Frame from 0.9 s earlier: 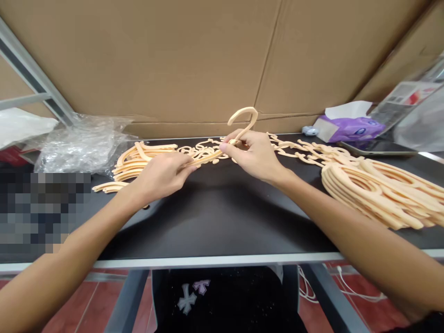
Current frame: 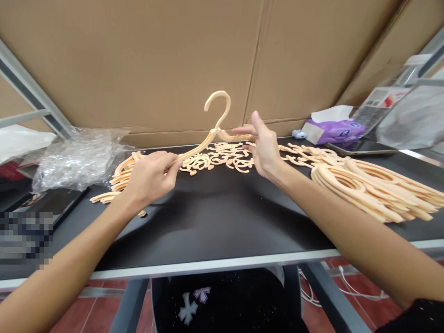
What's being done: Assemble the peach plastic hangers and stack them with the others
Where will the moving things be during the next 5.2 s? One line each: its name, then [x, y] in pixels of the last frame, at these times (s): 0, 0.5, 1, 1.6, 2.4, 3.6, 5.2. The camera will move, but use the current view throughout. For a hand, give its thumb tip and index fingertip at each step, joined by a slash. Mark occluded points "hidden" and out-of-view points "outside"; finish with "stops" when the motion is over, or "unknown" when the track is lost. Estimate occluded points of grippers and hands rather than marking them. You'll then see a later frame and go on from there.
peach folding hanger: [216, 131] [212, 130] [244, 100] [202, 152] [199, 170] [205, 188] [211, 198]
left hand: [179, 162]/[178, 165] [177, 160]/[177, 160] [181, 161]/[178, 144] [193, 177]/[187, 179] [176, 164]/[181, 136] [204, 201]/[200, 184] [205, 186]/[205, 182]
right hand: [251, 114]/[237, 123] [224, 150]/[229, 140] [239, 134]/[247, 133] [225, 159]/[224, 152] [228, 169]/[216, 142] [214, 182]/[207, 183] [221, 210]/[215, 190]

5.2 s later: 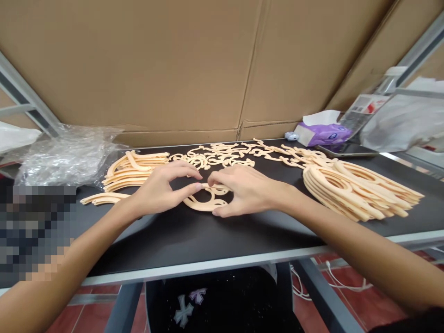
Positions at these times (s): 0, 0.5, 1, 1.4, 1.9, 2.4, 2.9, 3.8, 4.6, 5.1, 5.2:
peach folding hanger: [208, 198] [347, 184] [320, 196] [302, 203] [302, 201] [296, 199] [296, 195] stops
peach curved hanger arm: [107, 200] [107, 200] [107, 200] [107, 200] [107, 200] [107, 200] [127, 208] [164, 208] [191, 214] stops
peach hanger hook: hidden hidden hidden hidden hidden hidden hidden [192, 178] [198, 170] [190, 175] [189, 175]
left hand: [203, 186]/[203, 182] [209, 199]/[212, 194] [209, 200]/[212, 195] [209, 201]/[213, 195] [209, 201]/[213, 195] [203, 192]/[208, 187] [127, 193]/[140, 192] [172, 210]/[176, 205] [199, 189]/[196, 189] [193, 177]/[192, 184] [192, 178]/[191, 185]
right hand: [219, 210]/[213, 190] [333, 196]/[341, 174] unknown

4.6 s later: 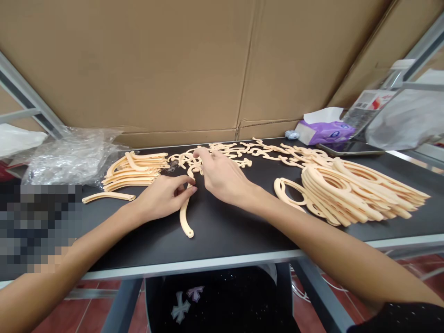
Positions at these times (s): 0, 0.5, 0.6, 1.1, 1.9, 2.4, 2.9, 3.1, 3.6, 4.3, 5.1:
peach curved hanger arm: [184, 214] [184, 214] [184, 214] [186, 204] [187, 148] [192, 133] [215, 162] [216, 179] [215, 187] [217, 195] [216, 202]
peach hanger hook: [192, 170] [183, 175] [183, 176] [170, 158] [169, 150] [180, 171] [174, 184] [178, 195] [181, 204] [182, 199] [183, 197]
left hand: [193, 189]/[192, 189] [186, 177]/[186, 184] [185, 178]/[185, 185] [180, 171]/[180, 173] [177, 165]/[176, 169] [190, 188]/[187, 186] [190, 196]/[188, 198] [188, 201]/[191, 202] [191, 205]/[196, 209] [194, 200]/[196, 205] [191, 200]/[195, 207]
right hand: [207, 170]/[195, 159] [187, 180]/[182, 180] [188, 183]/[183, 184] [185, 223]/[196, 223] [201, 154]/[205, 169] [201, 141]/[203, 157] [204, 186]/[203, 186] [210, 195]/[206, 197] [212, 194]/[204, 202] [209, 196]/[201, 203] [208, 201]/[199, 208]

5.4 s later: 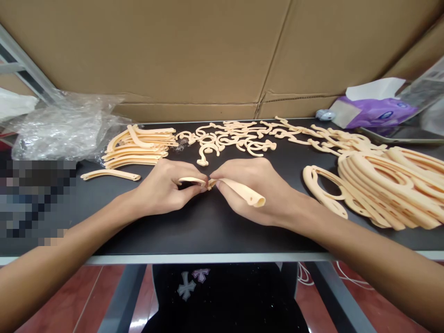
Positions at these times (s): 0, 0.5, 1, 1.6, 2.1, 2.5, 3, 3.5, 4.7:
peach curved hanger arm: [237, 189] [236, 184] [234, 171] [236, 147] [225, 155] [229, 150] [225, 152] [227, 176] [162, 172]
peach curved hanger arm: [110, 173] [110, 173] [110, 173] [110, 173] [110, 173] [100, 174] [176, 183] [199, 205] [203, 212]
peach hanger hook: [194, 180] [195, 182] [197, 181] [181, 150] [219, 174] [263, 164] [268, 167] [274, 168] [191, 148]
left hand: [204, 185]/[210, 192] [206, 185]/[209, 193] [206, 183]/[209, 192] [206, 178]/[205, 170] [196, 174]/[205, 168] [159, 170]/[162, 164] [179, 208]/[181, 204] [222, 192]/[231, 170] [191, 173]/[192, 172]
right hand: [226, 185]/[213, 192] [224, 184]/[215, 193] [224, 180]/[216, 191] [223, 155]/[219, 152] [219, 155]/[220, 158] [221, 152]/[218, 156] [219, 151]/[215, 157] [208, 171]/[219, 174] [204, 225]/[201, 215]

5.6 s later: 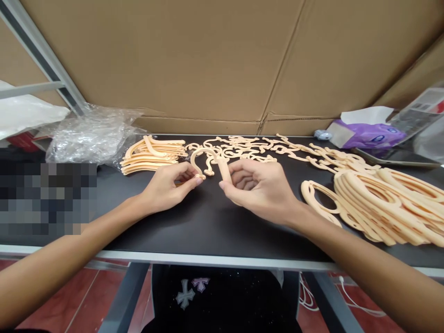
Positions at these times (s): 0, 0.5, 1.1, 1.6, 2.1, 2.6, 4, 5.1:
peach curved hanger arm: [179, 182] [178, 184] [180, 184] [183, 184] [182, 185] [180, 184] [180, 176] [194, 197]
peach curved hanger arm: [225, 172] [236, 181] [236, 176] [242, 172] [244, 176] [241, 178] [232, 187] [235, 194]
peach hanger hook: [196, 160] [198, 159] [201, 166] [205, 188] [207, 188] [207, 189] [195, 151] [213, 171]
left hand: [204, 180]/[199, 181] [204, 181]/[200, 182] [203, 185]/[200, 185] [201, 189]/[201, 187] [200, 187]/[201, 188] [199, 187]/[202, 188] [203, 177]/[200, 179] [206, 195]/[207, 200]
right hand: [220, 183]/[224, 182] [231, 184]/[225, 188] [227, 183]/[221, 179] [231, 177]/[223, 174] [234, 179]/[219, 179] [234, 180]/[220, 180] [219, 181]/[220, 178] [229, 192]/[241, 202]

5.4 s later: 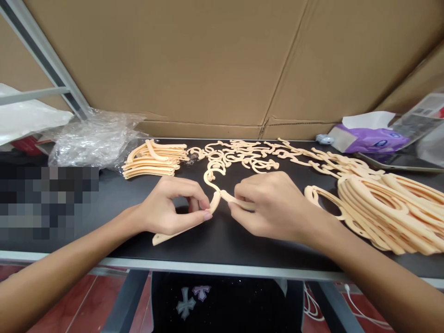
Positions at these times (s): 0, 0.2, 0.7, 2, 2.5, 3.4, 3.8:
peach curved hanger arm: [186, 227] [202, 219] [198, 201] [197, 200] [196, 201] [170, 198] [163, 196]
peach curved hanger arm: [243, 203] [243, 209] [249, 199] [249, 199] [249, 199] [235, 204] [232, 204]
peach hanger hook: [212, 175] [219, 184] [217, 172] [215, 173] [216, 173] [206, 169] [191, 165]
peach notched hanger end piece: hidden hidden hidden [291, 140] [249, 144] [265, 167] [258, 184]
left hand: [211, 214]/[208, 216] [212, 219]/[210, 218] [207, 202]/[206, 201] [208, 199]/[209, 202] [206, 197]/[206, 201] [239, 204]/[235, 206] [238, 204]/[237, 206]
right hand: [238, 203]/[256, 211] [239, 206]/[255, 215] [282, 145]/[283, 147] [296, 137]/[300, 144] [265, 140]/[259, 154] [257, 167]/[265, 177] [254, 183]/[265, 192]

